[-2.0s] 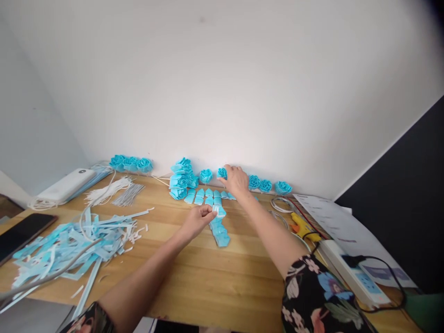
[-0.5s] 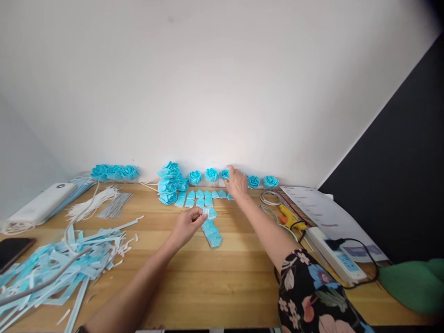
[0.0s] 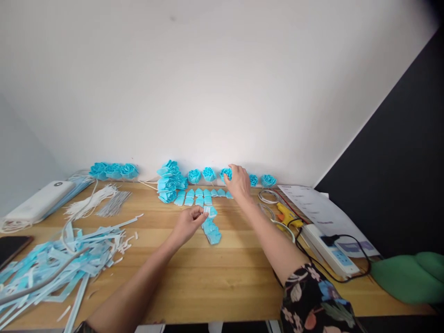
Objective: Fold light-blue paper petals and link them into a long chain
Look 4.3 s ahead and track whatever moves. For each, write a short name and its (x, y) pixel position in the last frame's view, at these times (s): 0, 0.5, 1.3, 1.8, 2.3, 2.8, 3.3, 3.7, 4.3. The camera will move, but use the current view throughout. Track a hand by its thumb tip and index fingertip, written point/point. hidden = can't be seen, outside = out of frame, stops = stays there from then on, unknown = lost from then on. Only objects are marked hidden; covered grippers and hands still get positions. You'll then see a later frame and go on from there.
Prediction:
light-blue folded paper petal: (210, 212) (213, 211) (209, 205) (205, 204) (207, 207) stops
right hand: (224, 175)/(227, 168) (211, 182)/(214, 185) (215, 192)/(215, 198) (247, 208)/(247, 213) (260, 192)/(263, 185) (251, 183)/(254, 176) (252, 181)/(256, 173) (250, 186)/(250, 185) (238, 184)/(241, 188)

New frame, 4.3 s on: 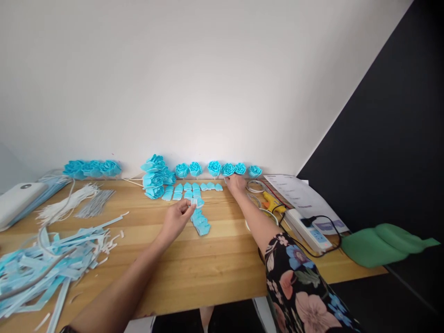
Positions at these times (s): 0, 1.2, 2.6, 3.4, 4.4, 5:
light-blue folded paper petal: (198, 203) (197, 203) (196, 201) (196, 202) (198, 205) (205, 213)
light-blue paper petal: hidden (230, 193) (211, 226) stops
left hand: (196, 205)/(191, 212) (196, 205)/(191, 212) (194, 203)/(189, 210) (194, 203)/(189, 210) (198, 205)/(193, 211) (205, 214)/(200, 221)
right hand: (226, 177)/(229, 180) (229, 203)/(228, 203) (256, 175)/(262, 166) (248, 172)/(254, 164) (212, 199)/(207, 192) (205, 210)/(205, 212)

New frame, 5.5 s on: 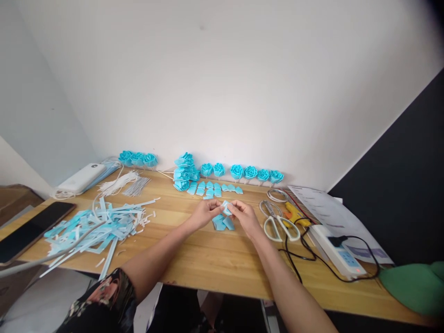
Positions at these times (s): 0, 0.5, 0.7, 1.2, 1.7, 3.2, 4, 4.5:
light-blue folded paper petal: (227, 208) (233, 215) (234, 212) (234, 212) (234, 212) hidden hidden hidden
large blue paper rose on a stick: (185, 160) (185, 160) (185, 160) (184, 160) (212, 151) (219, 203) (218, 198) (222, 202)
left hand: (226, 207)/(222, 211) (186, 166)/(189, 168) (166, 152)/(169, 151) (176, 166)/(177, 167) (194, 158)/(197, 159) (223, 203)/(221, 192) (221, 206)/(219, 185) (226, 212)/(224, 191)
right hand: (227, 205)/(228, 211) (238, 206)/(236, 210) (238, 204)/(234, 200) (232, 207)/(228, 206) (240, 201)/(240, 188) (224, 218)/(227, 198) (227, 213)/(224, 212) (230, 210)/(230, 208)

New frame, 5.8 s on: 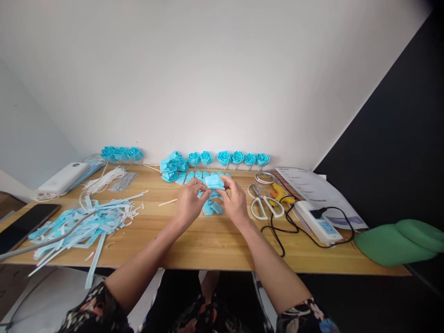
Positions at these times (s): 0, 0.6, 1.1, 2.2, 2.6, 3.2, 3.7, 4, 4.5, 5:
large blue paper rose on a stick: (215, 182) (209, 178) (212, 193) (212, 186) (213, 186) (215, 185) (215, 185) (215, 184) (195, 171) (161, 136)
left hand: (209, 189)/(207, 194) (204, 185)/(203, 187) (202, 185)/(207, 186) (209, 194)/(206, 180) (208, 193)/(203, 185) (209, 190)/(206, 193) (210, 191)/(208, 194) (210, 191)/(209, 194) (188, 169)/(187, 175) (160, 144)/(156, 137)
right hand: (219, 188)/(218, 176) (216, 195)/(229, 166) (212, 201)/(221, 171) (215, 192)/(217, 186) (214, 193)/(222, 173) (215, 191)/(220, 174) (217, 190)/(220, 174) (219, 189)/(220, 173) (236, 179)/(233, 169) (235, 177)/(229, 175)

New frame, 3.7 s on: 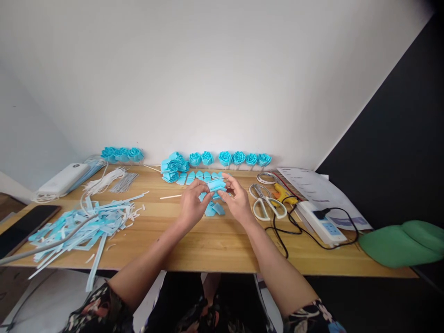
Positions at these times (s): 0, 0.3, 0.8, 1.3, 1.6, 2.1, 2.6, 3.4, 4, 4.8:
large blue paper rose on a stick: (216, 186) (217, 184) (196, 172) (162, 137) (164, 147) (169, 151) stops
left hand: (212, 192)/(209, 195) (212, 192)/(210, 195) (189, 170)/(188, 176) (161, 144)/(157, 137) (165, 151)/(162, 149) (168, 155)/(166, 153) (161, 159)/(166, 154) (161, 151)/(158, 147) (171, 154)/(167, 144) (208, 200)/(211, 197)
right hand: (219, 191)/(221, 175) (220, 190)/(222, 174) (238, 179)/(235, 169) (237, 178)/(230, 175) (234, 178)/(228, 177) (230, 179)/(224, 179) (230, 180)/(225, 179) (240, 178)/(232, 181) stops

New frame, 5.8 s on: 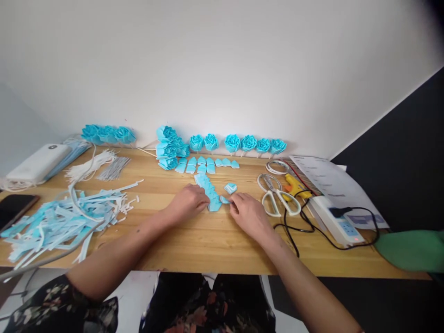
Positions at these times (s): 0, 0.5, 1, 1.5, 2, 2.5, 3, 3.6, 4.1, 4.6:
light-blue paper petal: (225, 200) (214, 194) (213, 186) (213, 193) (209, 188) (209, 187) (208, 186) (210, 189) (211, 194) (214, 191)
right hand: (235, 205)/(230, 204) (221, 195)/(215, 193) (221, 185)/(216, 188) (214, 197)/(223, 203) (221, 187)/(215, 190) (220, 187)/(218, 190) (218, 190)/(214, 191) (216, 193)/(216, 198) (217, 191)/(213, 185) (219, 189)/(216, 180)

